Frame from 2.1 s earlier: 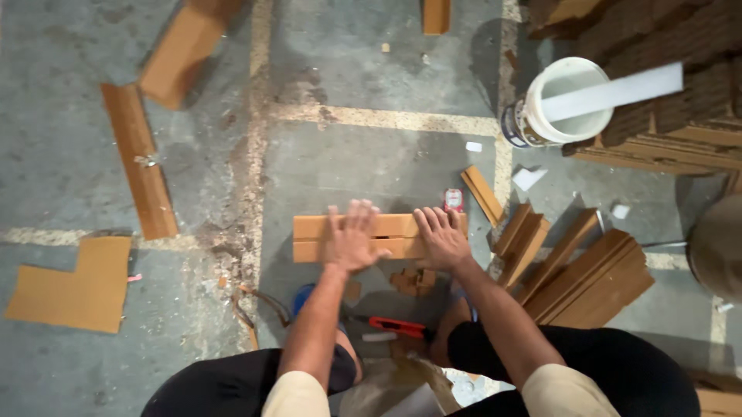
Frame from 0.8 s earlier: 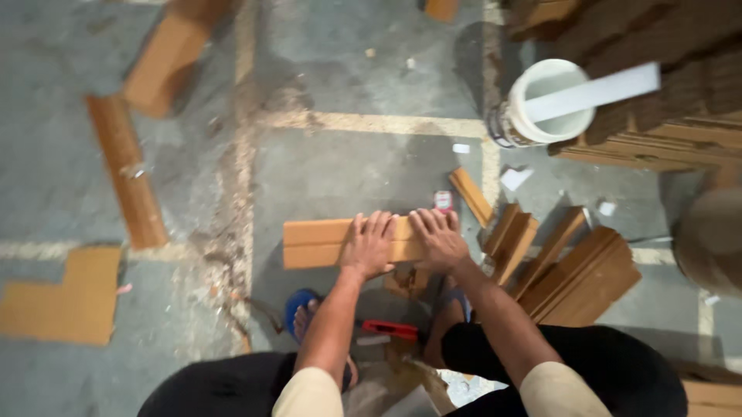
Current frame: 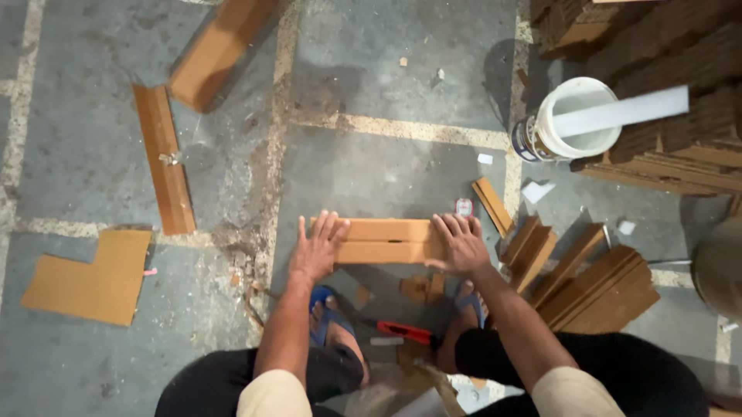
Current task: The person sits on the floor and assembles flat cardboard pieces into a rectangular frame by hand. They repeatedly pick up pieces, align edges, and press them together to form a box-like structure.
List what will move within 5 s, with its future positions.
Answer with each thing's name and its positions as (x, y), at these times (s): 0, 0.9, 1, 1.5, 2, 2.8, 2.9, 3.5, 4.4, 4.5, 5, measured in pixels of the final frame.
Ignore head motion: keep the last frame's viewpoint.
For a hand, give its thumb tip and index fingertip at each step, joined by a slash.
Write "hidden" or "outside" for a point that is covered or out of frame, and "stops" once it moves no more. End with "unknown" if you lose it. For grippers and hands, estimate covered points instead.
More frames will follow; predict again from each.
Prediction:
honeycomb cardboard block with edge boards: (392, 241) (395, 260) (395, 258) (390, 251) (395, 246) stops
left hand: (334, 255)/(347, 220) (325, 250)/(291, 237) (347, 236)/(324, 215) (388, 221)/(381, 209) (358, 222)/(337, 205) (398, 217)/(387, 217) (403, 215)/(391, 214) (394, 216)/(374, 218) (405, 245)/(389, 216) (406, 247)/(391, 218) (396, 245)/(381, 216)
right hand: (428, 264)/(439, 217) (472, 241)/(485, 234) (455, 234)/(471, 218) (394, 217)/(398, 202) (428, 216)/(440, 206) (411, 243)/(425, 215) (411, 244)/(424, 216) (413, 242)/(426, 213) (413, 241)/(425, 214) (411, 241)/(424, 214) (410, 235)/(412, 219)

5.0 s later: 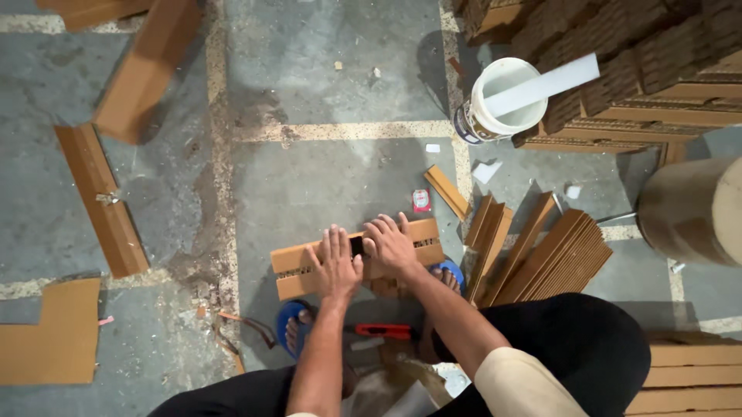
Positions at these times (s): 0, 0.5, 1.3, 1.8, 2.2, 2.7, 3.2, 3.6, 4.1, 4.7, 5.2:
honeycomb cardboard block with edge boards: (357, 257) (357, 247) (357, 255) (354, 249) (357, 250) (354, 251) (354, 247) (354, 247) (350, 249) (350, 244) (347, 250)
left hand: (356, 254)/(336, 227) (298, 243)/(273, 231) (280, 261)/(264, 254) (337, 282)/(323, 228) (338, 282)/(325, 229) (338, 277)/(324, 227) (351, 276)/(324, 228) (346, 265)/(322, 230) (358, 233)/(342, 225) (337, 231)/(314, 215) (296, 242)/(281, 238)
right hand: (368, 242)/(369, 224) (421, 208)/(427, 198) (431, 219)/(437, 205) (377, 268)/(371, 216) (382, 265)/(373, 216) (404, 256)/(399, 205) (387, 271)/(374, 213) (368, 271)/(358, 220) (355, 264)/(344, 218) (369, 265)/(354, 216) (366, 268)/(353, 222)

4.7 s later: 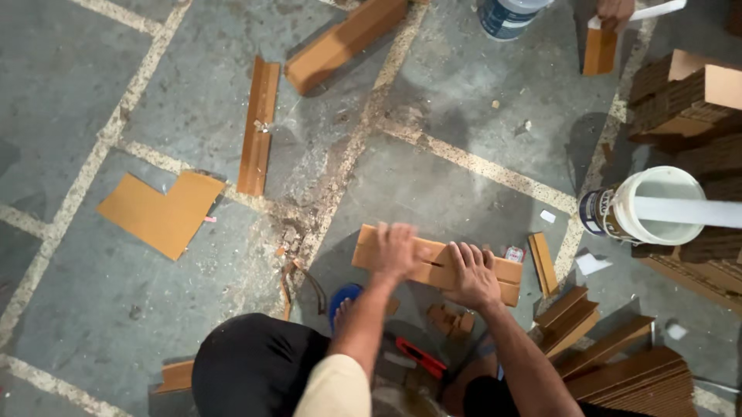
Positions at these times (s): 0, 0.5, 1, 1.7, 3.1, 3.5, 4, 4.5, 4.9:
left hand: (429, 248)/(414, 224) (392, 240)/(379, 230) (416, 290)/(425, 240) (411, 291)/(424, 240) (419, 293)/(430, 242) (433, 283)/(429, 238) (385, 255)/(377, 229) (393, 246)/(381, 231) (430, 293)/(431, 240)
right hand: (446, 291)/(454, 241) (444, 292)/(453, 246) (443, 295)/(450, 244) (473, 302)/(489, 251) (459, 302)/(476, 250) stops

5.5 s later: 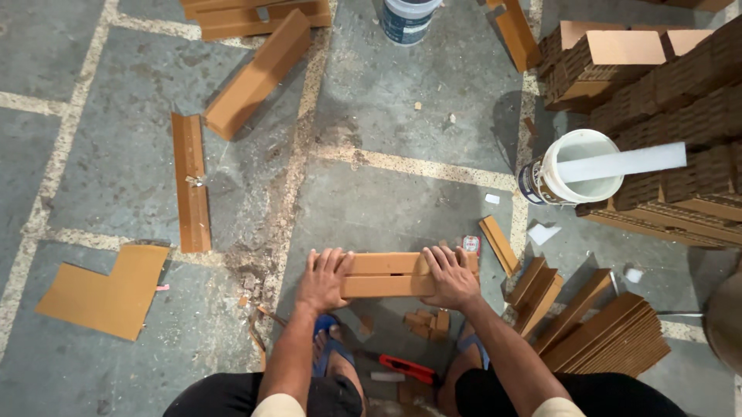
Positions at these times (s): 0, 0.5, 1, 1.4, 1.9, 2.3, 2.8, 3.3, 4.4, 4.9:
left hand: (350, 301)/(348, 251) (362, 301)/(356, 250) (393, 299)/(391, 248) (395, 285)/(392, 245) (396, 288)/(388, 247) (335, 247)/(321, 235) (308, 244)/(304, 243) (329, 281)/(337, 241) (320, 261)/(310, 261) (394, 248)/(383, 235)
right hand: (423, 300)/(427, 248) (423, 299)/(428, 247) (423, 302)/(427, 246) (383, 290)/(400, 244) (386, 281)/(398, 242) (463, 239)/(480, 229) (489, 236)/(486, 240) (448, 291)/(456, 241) (472, 256)/(476, 248) (399, 244)/(408, 226)

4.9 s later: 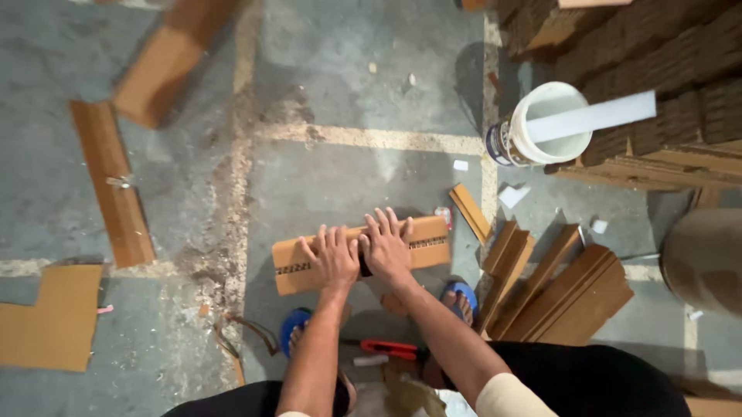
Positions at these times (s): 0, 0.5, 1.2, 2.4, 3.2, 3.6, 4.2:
honeycomb cardboard block with edge boards: (362, 254) (359, 253) (372, 276) outside outside outside outside
left hand: (357, 239)/(344, 226) (327, 240)/(303, 224) (290, 261)/(263, 251) (392, 366)/(421, 300) (394, 283)/(397, 245) (391, 281)/(390, 246) (340, 302)/(338, 260)
right hand: (362, 235)/(369, 213) (376, 239)/(383, 213) (450, 254)/(457, 252) outside outside outside outside

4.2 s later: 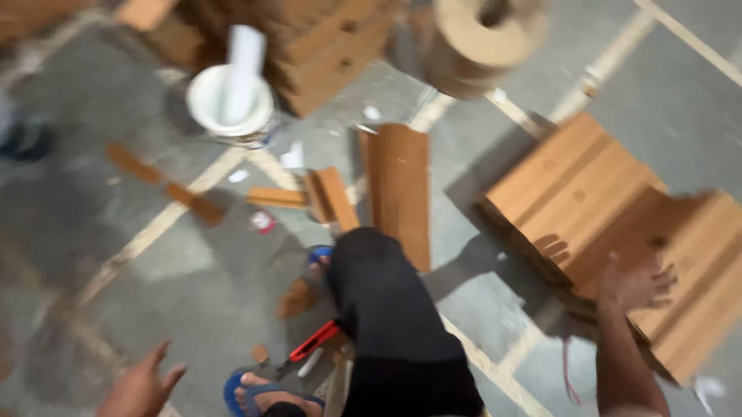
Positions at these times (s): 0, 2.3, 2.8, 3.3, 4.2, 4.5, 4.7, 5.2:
notched honeycomb cardboard block: hidden hidden outside (142, 303) (180, 317) (207, 307) (212, 308) (218, 305)
left hand: (191, 358)/(172, 331) (248, 340)/(233, 314) (212, 316)/(194, 286) (130, 348)/(163, 305) (209, 347)/(145, 319) (222, 343)/(182, 308) (216, 347)/(186, 310) (230, 342)/(201, 304)

